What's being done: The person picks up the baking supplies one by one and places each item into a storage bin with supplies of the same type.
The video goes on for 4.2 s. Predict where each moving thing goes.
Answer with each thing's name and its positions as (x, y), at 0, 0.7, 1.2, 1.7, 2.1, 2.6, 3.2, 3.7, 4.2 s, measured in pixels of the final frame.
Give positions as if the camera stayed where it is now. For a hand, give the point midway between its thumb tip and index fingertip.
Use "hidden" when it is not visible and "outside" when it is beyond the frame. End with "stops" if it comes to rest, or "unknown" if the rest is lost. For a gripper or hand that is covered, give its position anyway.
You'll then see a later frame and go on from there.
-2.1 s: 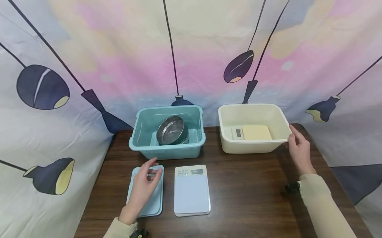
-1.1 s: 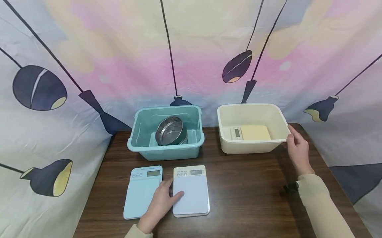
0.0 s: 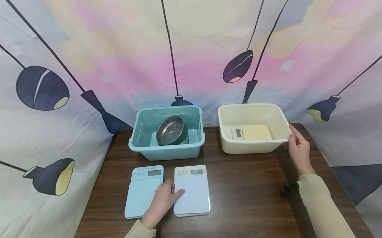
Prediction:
white kitchen scale: (192, 191) (194, 191) (197, 190) (199, 189) (199, 189) (200, 188) (200, 186) (199, 186) (204, 189)
left hand: (175, 191) (177, 188) (177, 188) (178, 193) (177, 195) (179, 203) (178, 196) (175, 192) (179, 194)

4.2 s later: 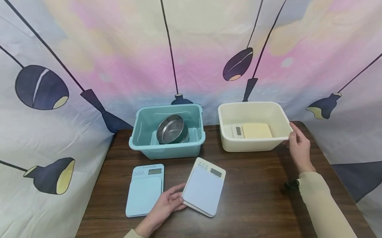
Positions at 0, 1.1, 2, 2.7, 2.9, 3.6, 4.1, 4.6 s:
white kitchen scale: (204, 187) (206, 193) (206, 192) (205, 193) (205, 193) (205, 197) (206, 199) (209, 193)
left hand: (179, 192) (187, 188) (187, 189) (183, 185) (182, 180) (182, 179) (183, 183) (183, 180)

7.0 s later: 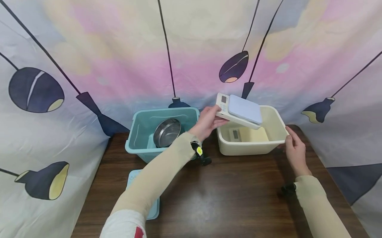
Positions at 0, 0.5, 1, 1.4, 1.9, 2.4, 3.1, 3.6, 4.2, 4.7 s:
white kitchen scale: (239, 110) (243, 116) (249, 122) (249, 125) (251, 126) (253, 129) (251, 132) stops
left hand: (216, 109) (226, 115) (234, 121) (236, 125) (234, 129) (232, 135) (236, 131) (239, 129) (238, 143) (231, 156)

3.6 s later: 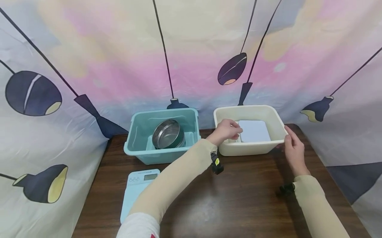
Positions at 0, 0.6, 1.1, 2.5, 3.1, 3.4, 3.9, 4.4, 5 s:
left hand: (237, 130) (237, 143) (230, 157) (173, 181) (140, 181) (125, 174) (128, 178) (127, 181) (123, 185)

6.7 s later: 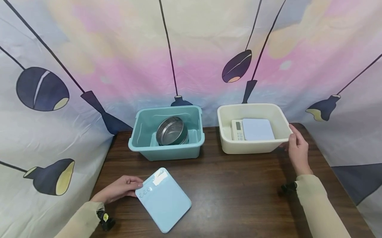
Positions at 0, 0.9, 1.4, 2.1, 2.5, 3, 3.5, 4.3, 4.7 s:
light blue kitchen scale: (164, 200) (184, 191) (197, 187) (216, 182) (222, 177) (229, 164) (238, 144) (249, 115) (251, 110)
left hand: (139, 186) (156, 182) (168, 178) (185, 173) (191, 170) (197, 160) (206, 143) (221, 119) (224, 112)

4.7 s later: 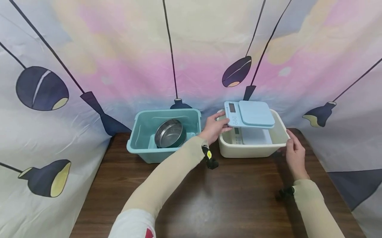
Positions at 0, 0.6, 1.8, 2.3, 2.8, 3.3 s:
light blue kitchen scale: (249, 114) (249, 119) (250, 128) (250, 130) (253, 130) (253, 130)
left hand: (223, 116) (225, 118) (226, 126) (230, 130) (231, 128) (233, 124)

